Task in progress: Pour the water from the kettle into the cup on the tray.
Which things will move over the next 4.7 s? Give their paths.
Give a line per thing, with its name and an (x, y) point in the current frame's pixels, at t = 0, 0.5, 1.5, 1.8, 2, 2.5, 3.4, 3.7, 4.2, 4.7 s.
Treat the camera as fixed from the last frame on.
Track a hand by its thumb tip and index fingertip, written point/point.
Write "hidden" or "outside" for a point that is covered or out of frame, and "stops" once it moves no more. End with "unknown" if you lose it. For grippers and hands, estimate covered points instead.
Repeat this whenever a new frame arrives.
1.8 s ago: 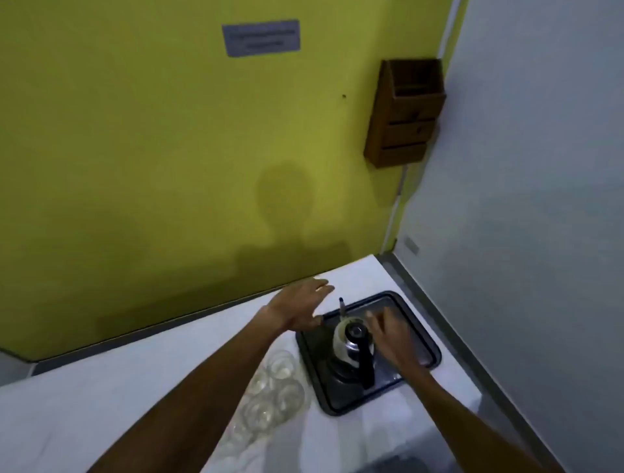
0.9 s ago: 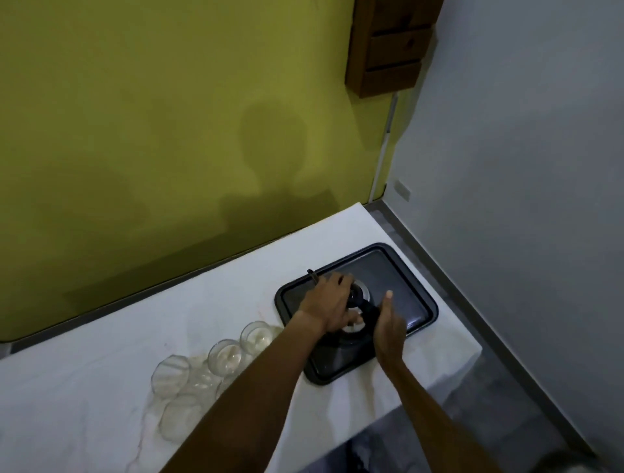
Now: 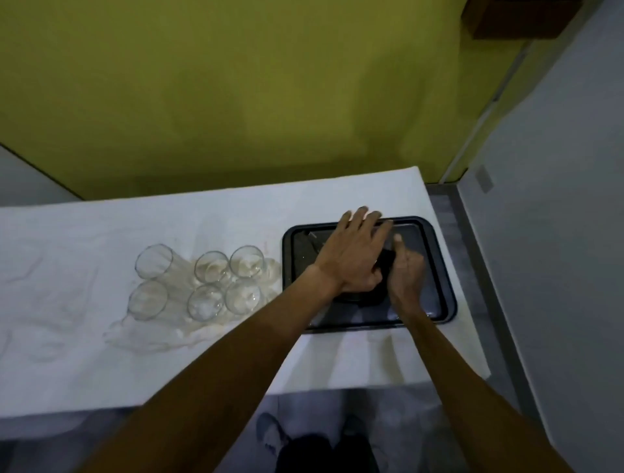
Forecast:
steel gooseneck kettle with black handle: (363, 270) (365, 277) (316, 261) (323, 262) (327, 264) stops
left hand: (376, 270)/(383, 223) (378, 250)/(368, 241) (302, 230)/(304, 223) (306, 230)/(309, 222) (311, 232)/(312, 225) (311, 231)/(313, 224) (310, 228)/(313, 221) stops
right hand: (399, 234)/(384, 264) (391, 228)/(388, 269) (333, 218)/(341, 236) (339, 218)/(349, 236) (343, 218)/(350, 238) (344, 219)/(353, 237) (345, 215)/(355, 233) stops

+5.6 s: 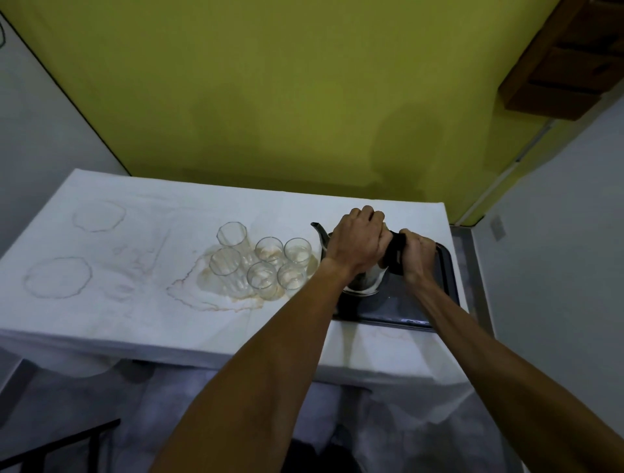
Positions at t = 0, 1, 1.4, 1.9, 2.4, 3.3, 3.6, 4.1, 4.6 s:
steel gooseneck kettle with black handle: (369, 257) (376, 280) (378, 277) (382, 276) (383, 275) (384, 270) stops
left hand: (381, 224)/(374, 226) (364, 246)/(366, 242) (364, 243)/(366, 240) (368, 241)/(370, 238) (371, 239)/(372, 236) (370, 234)/(370, 230) (370, 233)/(371, 228) (367, 231)/(368, 228) (374, 229)/(374, 227)
right hand: (399, 238)/(408, 246) (390, 242)/(394, 260) (392, 239)/(402, 260) (396, 239)/(407, 257) (397, 238)/(409, 257) (398, 233)/(411, 250) stops

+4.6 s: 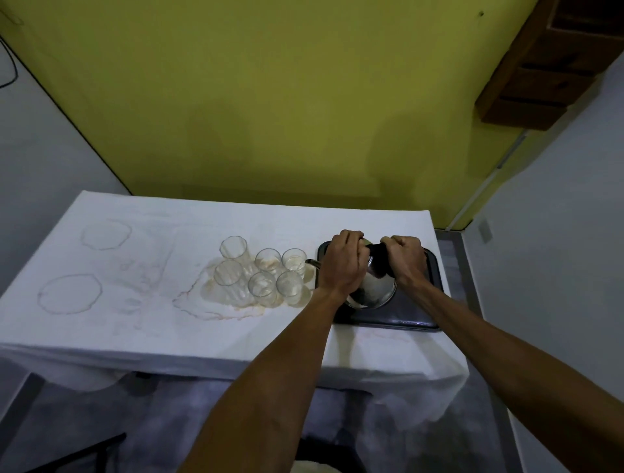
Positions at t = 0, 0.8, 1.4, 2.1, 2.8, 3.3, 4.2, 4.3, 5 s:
steel gooseneck kettle with black handle: (369, 274) (341, 269) (330, 276) (330, 276) (332, 274) (333, 272) (335, 266) (335, 266) (327, 268)
left hand: (360, 239)/(361, 237) (337, 235)/(337, 236) (313, 242)/(317, 238) (311, 243)/(316, 238) (314, 242)/(318, 238) (314, 240)/(318, 237) (313, 233)/(318, 230) (313, 233)/(319, 230) (330, 229)/(330, 232)
right hand: (383, 242)/(391, 258) (360, 239)/(363, 254) (340, 238)/(345, 254) (340, 239)/(348, 255) (343, 240)/(351, 254) (343, 238)/(351, 252) (342, 229)/(352, 243) (343, 230)/(352, 243) (353, 239)/(353, 254)

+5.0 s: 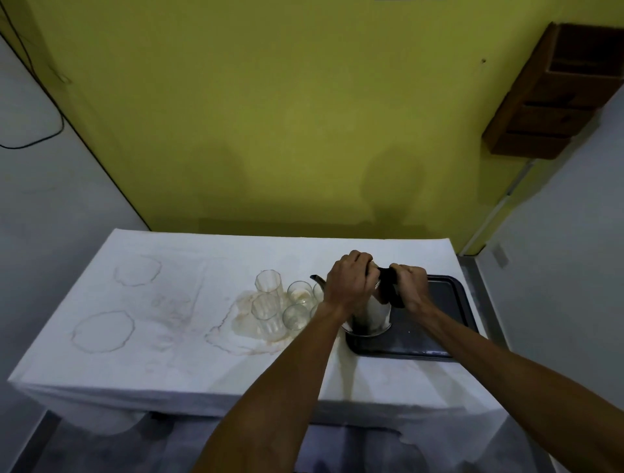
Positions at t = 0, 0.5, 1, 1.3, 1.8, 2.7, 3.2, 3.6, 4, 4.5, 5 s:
steel gooseneck kettle with black handle: (367, 299) (371, 288) (372, 286) (373, 287) (375, 289) (375, 289) (375, 289) (377, 291) (369, 292) (355, 280) (343, 269)
left hand: (370, 262)/(367, 264) (365, 251)/(367, 251) (361, 249)/(362, 251) (360, 252)/(362, 255) (360, 256)/(362, 250) (360, 252)/(362, 255) (359, 252)/(362, 254) (359, 256)/(361, 251) (363, 256)/(361, 248) (361, 237)/(359, 240) (332, 227)/(334, 235)
right hand: (389, 270)/(391, 284) (388, 254)/(390, 270) (384, 251)/(387, 266) (384, 253)/(387, 267) (383, 253)/(387, 268) (384, 251)/(389, 268) (383, 252)/(390, 269) (384, 255)/(388, 271) (388, 260)/(387, 276) (385, 248)/(378, 257) (358, 233)/(357, 243)

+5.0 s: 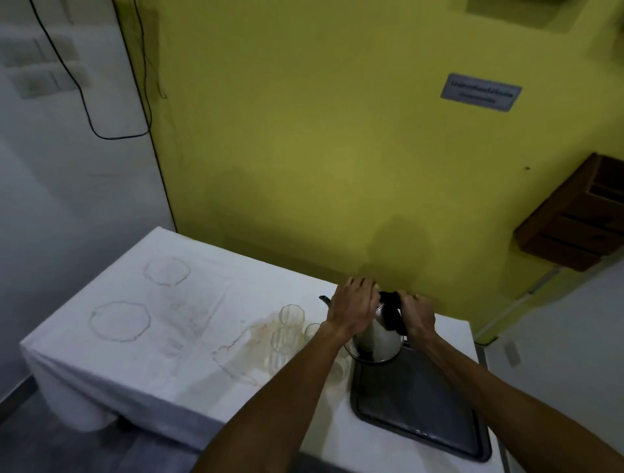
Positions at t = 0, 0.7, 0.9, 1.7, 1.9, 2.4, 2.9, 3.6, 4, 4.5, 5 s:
steel gooseneck kettle with black handle: (373, 326) (363, 321) (363, 320) (363, 320) (364, 323) (368, 324) (369, 323) (366, 321) (367, 319) (373, 318) (375, 313)
left hand: (375, 283)/(372, 291) (350, 279)/(349, 289) (352, 282)/(349, 281) (338, 274)/(347, 289) (349, 276)/(349, 291) (354, 278)/(353, 292) (354, 279)/(352, 290) (350, 277)/(349, 285) (351, 274)/(351, 281) (356, 274)/(357, 280) (358, 267)/(358, 276)
right hand: (395, 295)/(391, 304) (373, 285)/(371, 295) unknown

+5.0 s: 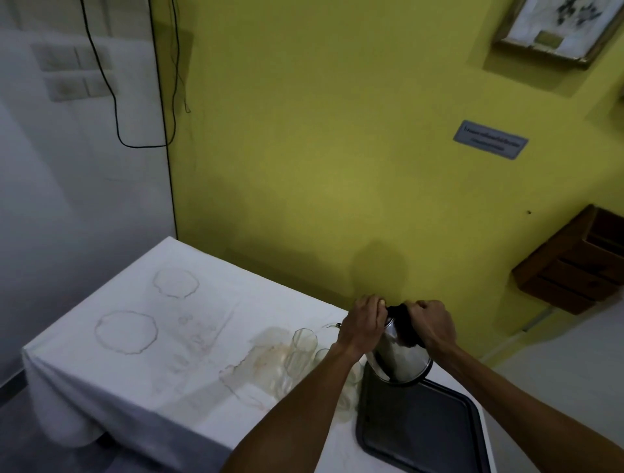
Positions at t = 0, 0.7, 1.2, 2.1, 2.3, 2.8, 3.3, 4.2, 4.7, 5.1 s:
steel gooseneck kettle with black handle: (396, 345) (394, 344) (396, 345) (377, 356) (381, 364) (386, 364) (389, 365) (393, 357) (388, 354) (386, 354)
left hand: (383, 299)/(380, 307) (383, 297)/(379, 309) (386, 299)/(380, 310) (382, 311)/(379, 325) (375, 321)/(373, 325) (369, 321)/(366, 323) (371, 323)/(368, 325) (374, 318)/(370, 321) (367, 314)/(365, 318) (366, 315)/(363, 318)
right hand: (409, 305)/(410, 322) (404, 304)/(410, 321) (406, 304)/(412, 322) (405, 328)/(400, 340) (399, 325)/(397, 341) (390, 321)/(400, 339) (391, 323)/(403, 341) (394, 317)/(402, 330) (389, 314)/(398, 327) (386, 312)/(398, 324)

